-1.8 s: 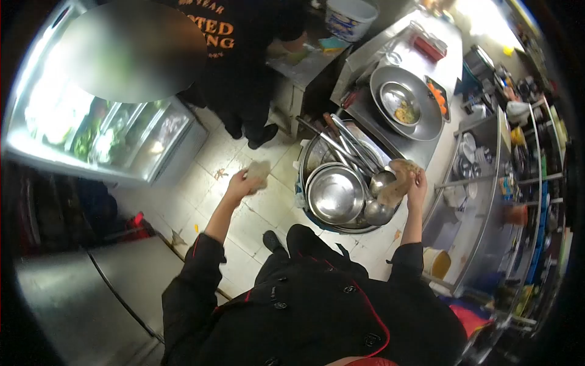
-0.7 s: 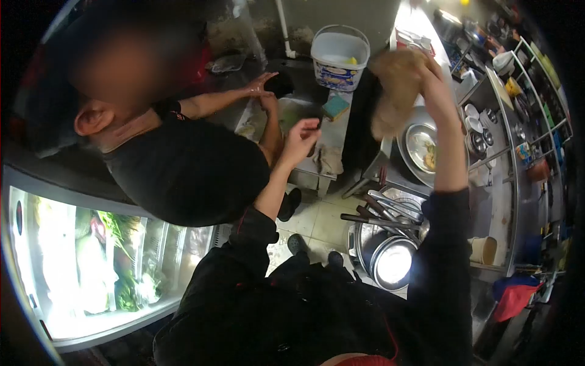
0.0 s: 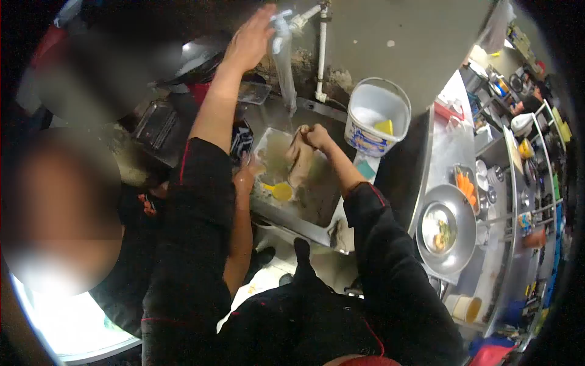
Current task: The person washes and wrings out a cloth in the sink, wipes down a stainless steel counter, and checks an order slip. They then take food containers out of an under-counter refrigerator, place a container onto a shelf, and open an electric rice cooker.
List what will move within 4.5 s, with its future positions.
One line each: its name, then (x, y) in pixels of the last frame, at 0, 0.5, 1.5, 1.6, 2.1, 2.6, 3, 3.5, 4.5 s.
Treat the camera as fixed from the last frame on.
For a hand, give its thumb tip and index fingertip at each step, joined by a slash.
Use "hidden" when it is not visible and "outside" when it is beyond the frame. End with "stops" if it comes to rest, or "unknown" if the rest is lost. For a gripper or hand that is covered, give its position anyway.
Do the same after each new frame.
tan dishcloth: (300, 157) (288, 137) (299, 140) (298, 139) (291, 130) (294, 133) (296, 133) (299, 133) (293, 130)
left hand: (273, 27)/(271, 9) (287, 9)/(275, 17) (294, 120)/(290, 123) (292, 123)/(288, 126) (284, 112)/(289, 113) (291, 124)/(291, 126) (294, 118)/(300, 122) (298, 119)/(293, 118) (294, 119)/(290, 115)
right hand: (303, 132)/(309, 132) (287, 124)/(290, 125) (302, 126)/(301, 124) (305, 123)/(304, 120) (300, 116)/(309, 118) (293, 121)/(295, 125) (295, 118)/(298, 122) (301, 127)/(304, 129) (300, 120)/(297, 122)

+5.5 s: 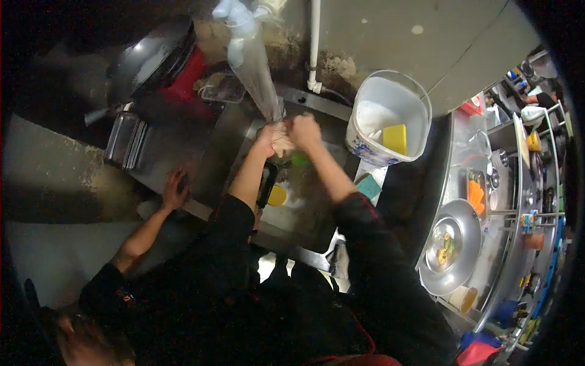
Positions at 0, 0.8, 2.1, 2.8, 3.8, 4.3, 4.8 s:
tan dishcloth: (282, 140) (306, 163) (286, 143) (291, 144) (300, 151) (304, 141) (282, 138)
left hand: (277, 121)/(285, 124) (305, 139)/(315, 149) (276, 125)/(285, 127) (291, 131)/(301, 136) (305, 128)/(296, 130) (302, 128)/(311, 134) (287, 126)/(289, 130)
right hand: (290, 122)/(297, 124) (379, 114)/(385, 114) (279, 123)/(278, 127) (302, 129)/(299, 130) (308, 134)/(297, 135) (305, 138)/(305, 134) (378, 113)/(382, 108)

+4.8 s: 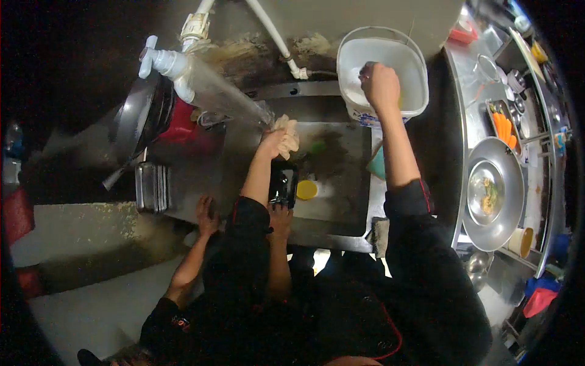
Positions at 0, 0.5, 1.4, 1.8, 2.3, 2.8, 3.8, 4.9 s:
tan dishcloth: (287, 135) (278, 137) (275, 133) (279, 133) (289, 136) (299, 143) (271, 133) (281, 134)
left hand: (286, 122)/(291, 125) (264, 124)/(272, 123) (255, 121)/(266, 117) (275, 119)/(283, 128) (283, 121)/(294, 124) (267, 118)/(274, 115) (269, 126)/(277, 124) (280, 118)/(284, 123)
right hand: (363, 77)/(364, 71) (283, 122)/(284, 125) (273, 138)/(281, 121) (281, 122)/(285, 127) (287, 124)/(291, 124) (270, 124)/(274, 127) (270, 126)/(274, 122) (280, 113)/(277, 120)

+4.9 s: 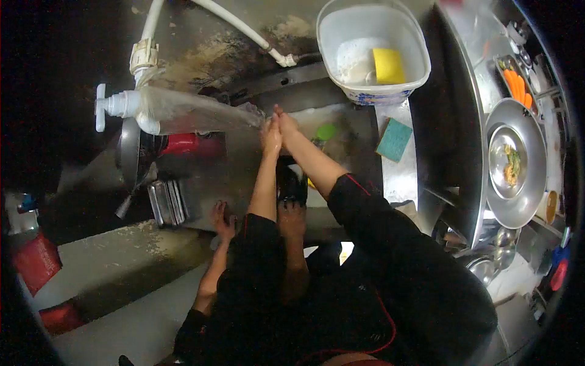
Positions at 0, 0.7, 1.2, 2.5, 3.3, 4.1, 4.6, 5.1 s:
tan dishcloth: (279, 129) (291, 132) (296, 134) (294, 119) (316, 124) (304, 127) (301, 127) (278, 131)
left hand: (273, 113)/(279, 117) (282, 119)/(289, 123) (249, 117)/(262, 111) (275, 105)/(285, 99) (302, 114)/(317, 109) (300, 119)/(312, 120) (294, 121)/(304, 119) (272, 124)/(281, 122)
right hand: (274, 108)/(274, 115) (288, 120)/(292, 117) (263, 117)/(264, 121) (370, 88)/(356, 81) (307, 111)/(300, 109) (299, 117)/(294, 119) (300, 112)/(286, 117) (272, 118)/(269, 116)

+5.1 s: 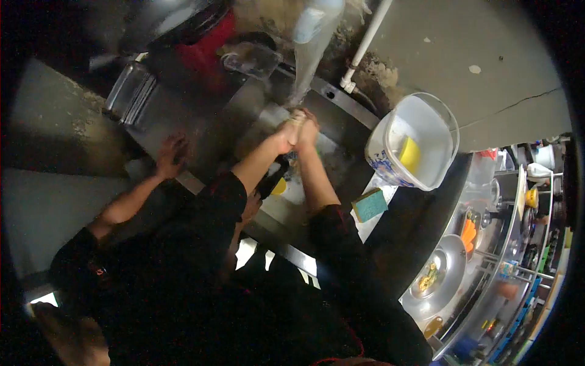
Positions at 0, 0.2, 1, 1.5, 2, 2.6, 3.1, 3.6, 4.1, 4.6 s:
tan dishcloth: (297, 126) (313, 135) (299, 128) (296, 129) hidden hidden (304, 128) (292, 129) (298, 122) (300, 140)
left hand: (299, 117)/(306, 122) (308, 116)/(317, 122) (309, 114)/(303, 116) (286, 91)/(285, 103) (202, 144)/(194, 143) (188, 162)/(184, 145) (166, 183)/(169, 165) (162, 176)/(161, 161) (177, 160)/(176, 146) (208, 139)/(208, 128)
right hand: (305, 114)/(302, 109) (319, 126)/(314, 118) (409, 125)/(416, 115) (310, 121)/(306, 124) (304, 106)/(313, 100) (309, 110)/(313, 110) (320, 104)/(326, 118) (300, 116)/(299, 119) (305, 114)/(301, 113) (289, 110)/(295, 113)

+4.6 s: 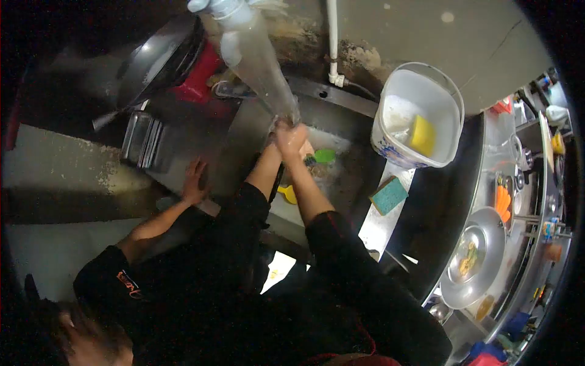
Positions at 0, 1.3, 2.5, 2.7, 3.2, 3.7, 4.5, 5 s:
tan dishcloth: (303, 146) (295, 144) (300, 143) (299, 148) (297, 134) (313, 148) (307, 144) (298, 136)
left hand: (217, 167)/(216, 156) (297, 119)/(303, 123) (293, 123)/(299, 121) (285, 125)/(291, 124) (276, 111)/(284, 110) (272, 116)/(280, 117) (290, 120)/(300, 122) (282, 118)/(294, 120)
right hand: (281, 121)/(289, 122) (309, 123)/(309, 125) (299, 114)/(300, 122) (280, 126)/(287, 128) (295, 118)/(295, 114) (282, 134)/(288, 135) (276, 130)/(284, 128) (299, 109)/(299, 111)

